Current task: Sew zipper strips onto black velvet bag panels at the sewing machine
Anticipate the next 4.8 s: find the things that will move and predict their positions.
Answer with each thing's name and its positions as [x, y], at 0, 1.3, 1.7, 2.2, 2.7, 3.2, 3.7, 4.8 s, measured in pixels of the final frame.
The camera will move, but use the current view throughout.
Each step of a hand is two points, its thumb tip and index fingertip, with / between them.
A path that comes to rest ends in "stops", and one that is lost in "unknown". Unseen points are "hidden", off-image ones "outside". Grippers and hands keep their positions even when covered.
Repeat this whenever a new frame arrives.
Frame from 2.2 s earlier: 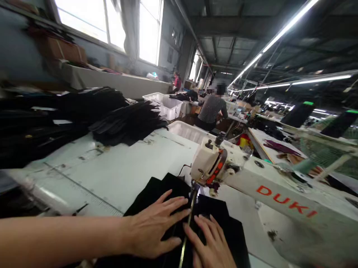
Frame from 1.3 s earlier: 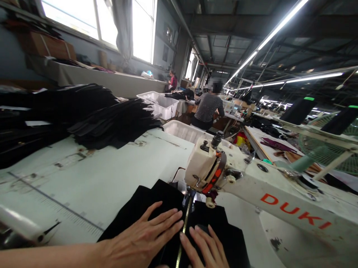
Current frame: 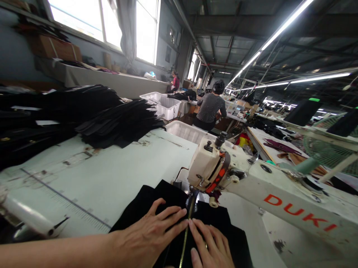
black velvet bag panel with gold zipper: [185, 242] [187, 220] [185, 233] [188, 239] [186, 243] [186, 245] [186, 242] [187, 237]
left hand: outside/[193, 224] [178, 237]/[195, 202] outside/[187, 226] [155, 259]/[170, 246] [155, 254]/[170, 242] [151, 263]/[171, 247] outside/[172, 264] outside/[171, 260]
right hand: [195, 245]/[189, 224] [194, 218]/[191, 200] [201, 237]/[192, 216] outside/[179, 257] outside outside/[162, 265] outside outside

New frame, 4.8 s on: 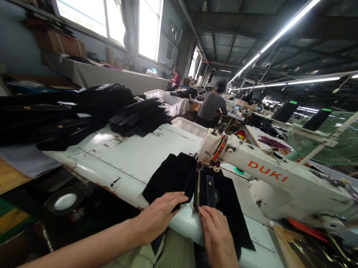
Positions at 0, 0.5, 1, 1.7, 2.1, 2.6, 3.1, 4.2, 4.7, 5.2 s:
black velvet bag panel with gold zipper: [198, 190] [196, 189] [197, 190] [197, 189] [197, 189] [197, 188] [197, 189] [197, 188] [197, 179] [198, 172]
left hand: [179, 209]/[189, 201] [179, 214]/[190, 204] [171, 220]/[194, 210] [174, 219]/[195, 212] [172, 220]/[193, 210] [173, 219]/[195, 212] [180, 221]/[193, 213] [181, 220]/[196, 211] [180, 206]/[196, 199] [187, 190]/[197, 185]
right hand: [206, 220]/[200, 208] [200, 220]/[191, 210] [200, 224]/[193, 211] [195, 216]/[194, 212] [195, 215]/[192, 212] [196, 214]/[192, 212] [196, 217]/[194, 209] unknown

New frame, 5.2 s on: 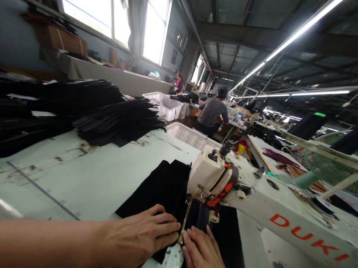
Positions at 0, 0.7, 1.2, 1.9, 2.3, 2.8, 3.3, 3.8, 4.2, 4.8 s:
black velvet bag panel with gold zipper: [187, 210] [187, 194] [186, 195] [187, 192] [187, 189] [187, 193] [187, 193] [187, 192] stops
left hand: [165, 251]/[182, 240] [175, 221]/[188, 217] [174, 220]/[188, 218] [173, 220]/[187, 219] [171, 218]/[187, 218] [174, 221]/[186, 218] [179, 222]/[189, 221] [176, 220]/[189, 217] [177, 213]/[191, 214] [178, 212]/[190, 212]
right hand: [191, 242]/[183, 233] [192, 217]/[192, 212] [192, 214]/[192, 206] [195, 206]/[194, 201] [196, 197]/[195, 201] [202, 226]/[189, 210] [206, 230]/[188, 210] [192, 223]/[185, 213] [193, 223]/[186, 210] [194, 223]/[186, 209]

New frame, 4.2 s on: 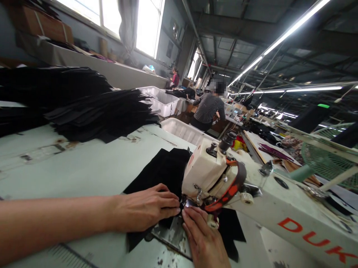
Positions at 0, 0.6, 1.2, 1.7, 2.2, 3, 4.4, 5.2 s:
black velvet bag panel with gold zipper: [181, 190] [181, 189] [181, 186] [181, 184] [181, 178] [173, 176] outside hidden
left hand: [170, 217]/[186, 217] [171, 215]/[185, 215] [171, 213]/[185, 213] [170, 212]/[185, 212] [173, 198]/[182, 198] [167, 195]/[175, 175] outside unknown
right hand: [188, 226]/[181, 212] [190, 226]/[182, 210] [191, 222]/[183, 206] [196, 220]/[191, 211] [201, 215]/[198, 206] [204, 206]/[201, 199] outside unknown

